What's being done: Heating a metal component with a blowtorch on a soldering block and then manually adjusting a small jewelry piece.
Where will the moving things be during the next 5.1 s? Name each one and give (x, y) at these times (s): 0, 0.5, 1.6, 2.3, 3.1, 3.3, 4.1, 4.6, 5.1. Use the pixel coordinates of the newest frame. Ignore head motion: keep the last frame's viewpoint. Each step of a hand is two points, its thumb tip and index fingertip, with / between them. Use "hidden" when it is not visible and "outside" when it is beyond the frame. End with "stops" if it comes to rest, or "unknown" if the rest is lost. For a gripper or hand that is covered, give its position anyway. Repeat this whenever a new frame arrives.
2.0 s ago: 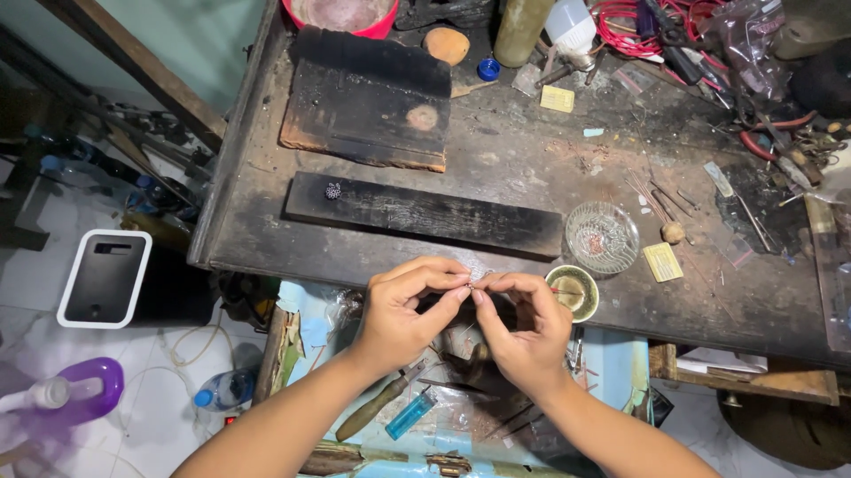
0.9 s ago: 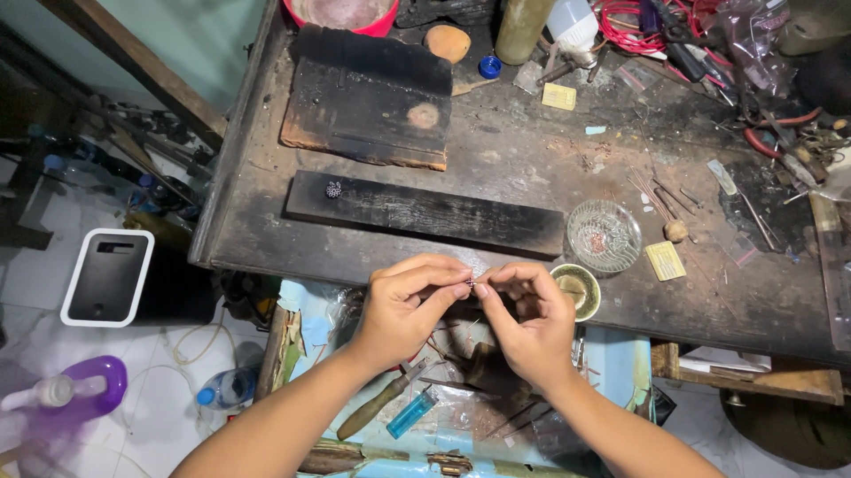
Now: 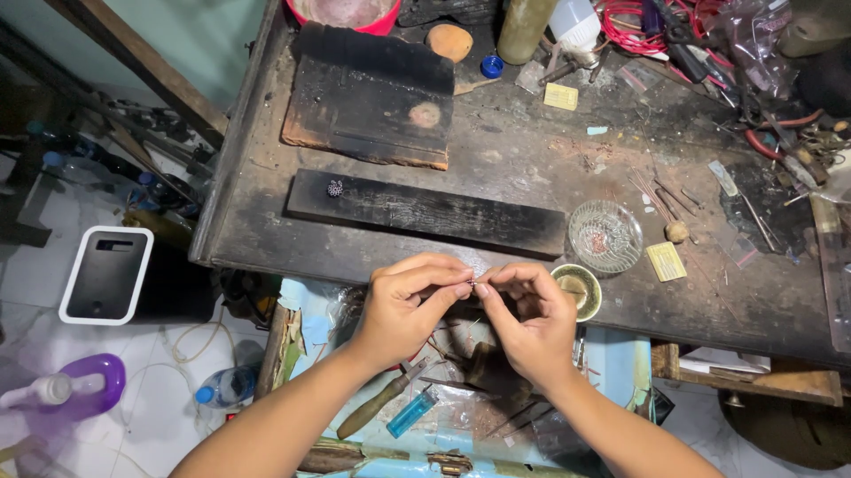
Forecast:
small beaded metal jewelry piece: (473, 283) (473, 283) (474, 283) (471, 283) (452, 264) (452, 264) (466, 277) (477, 285) (476, 286)
left hand: (468, 284)/(469, 281) (468, 284)/(470, 282) (468, 288)/(470, 279) (466, 289)/(467, 280) (450, 271)/(449, 259) (452, 272)/(451, 258) (460, 285)/(460, 267) (469, 292)/(467, 275) (468, 294)/(466, 276)
right hand: (481, 286)/(495, 280) (481, 287)/(495, 281) (482, 287)/(496, 281) (478, 290)/(490, 282) (466, 303)/(465, 282) (461, 307)/(460, 287) (489, 294)/(490, 294) (489, 292)/(495, 286) (483, 291)/(491, 288)

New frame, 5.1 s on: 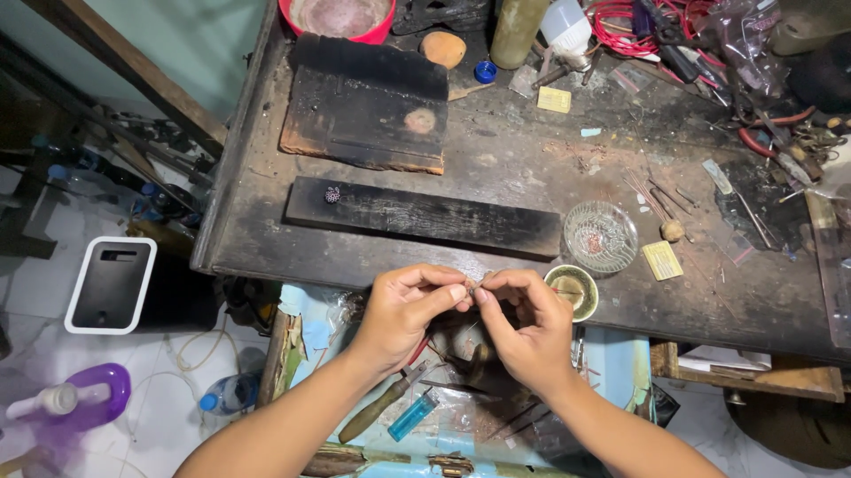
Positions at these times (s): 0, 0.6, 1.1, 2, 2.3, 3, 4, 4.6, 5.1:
small beaded metal jewelry piece: (471, 285) (469, 282) (469, 283) (466, 281) (464, 281) (465, 281) (443, 264) (462, 283) (472, 298)
left hand: (463, 294)/(462, 276) (464, 290)/(462, 274) (465, 290)/(461, 274) (456, 284)/(458, 270) (456, 283)/(458, 269) (456, 283)/(458, 272) (435, 267)/(436, 253) (461, 292)/(458, 278) (468, 305)/(466, 294)
right hand: (478, 291)/(485, 288) (479, 286)/(487, 285) (475, 287)/(484, 286) (468, 291)/(472, 290) (468, 291)/(471, 292) (466, 291)/(467, 292) (461, 309)/(458, 301) (487, 294)/(485, 297) (479, 303)/(487, 300)

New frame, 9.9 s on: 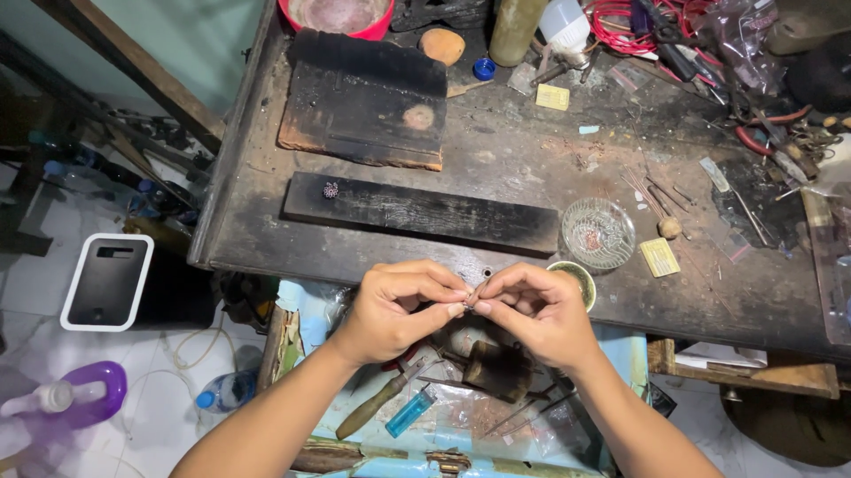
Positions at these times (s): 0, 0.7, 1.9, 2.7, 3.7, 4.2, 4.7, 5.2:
left hand: (461, 306)/(460, 303) (462, 308)/(461, 305) (471, 293)/(474, 291) (460, 300)/(470, 293) (459, 299)/(472, 291) (460, 298)/(470, 294) (467, 287)/(474, 284) (468, 293)/(472, 281)

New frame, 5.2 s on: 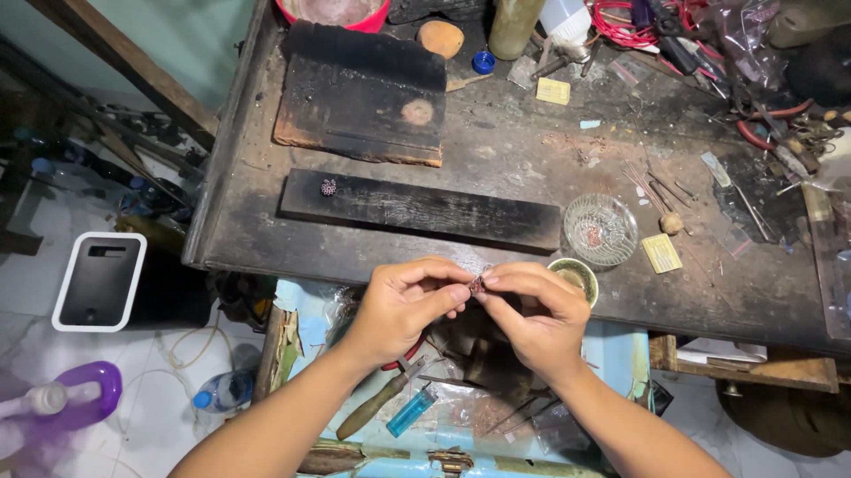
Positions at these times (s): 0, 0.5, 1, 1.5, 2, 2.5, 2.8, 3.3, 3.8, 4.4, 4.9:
right hand: (479, 288)/(488, 286) (472, 289)/(483, 283) (475, 292)/(481, 291) (473, 299)/(477, 298) stops

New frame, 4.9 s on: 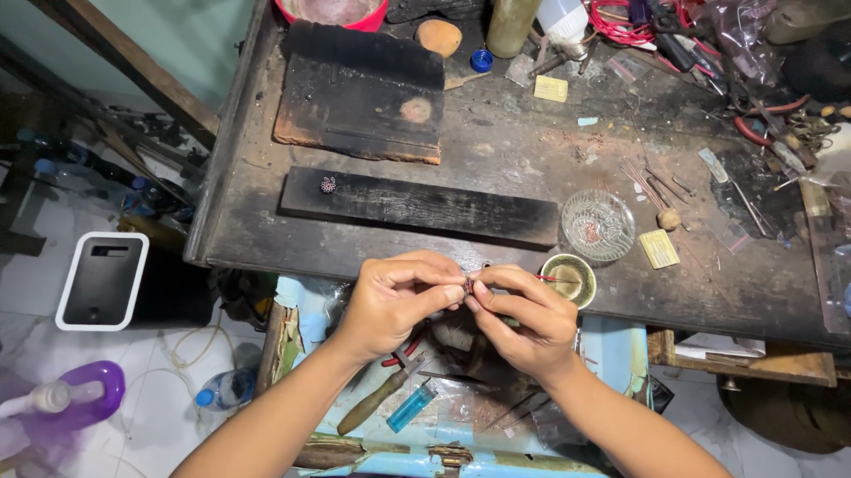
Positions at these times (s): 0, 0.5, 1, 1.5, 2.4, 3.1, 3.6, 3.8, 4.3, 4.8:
small beaded metal jewelry piece: (468, 285) (468, 285) (471, 291) (470, 291) (469, 301) (467, 301) (468, 301) (467, 301) (477, 302) (474, 304)
left hand: (461, 294)/(459, 282) (459, 290)/(459, 281) (460, 288)/(465, 291) (460, 290)/(466, 288) (455, 304)/(462, 299) (454, 305)/(461, 298) (453, 301)/(462, 297) (453, 300)/(463, 296) (466, 308)/(471, 301) (467, 308)/(471, 304)

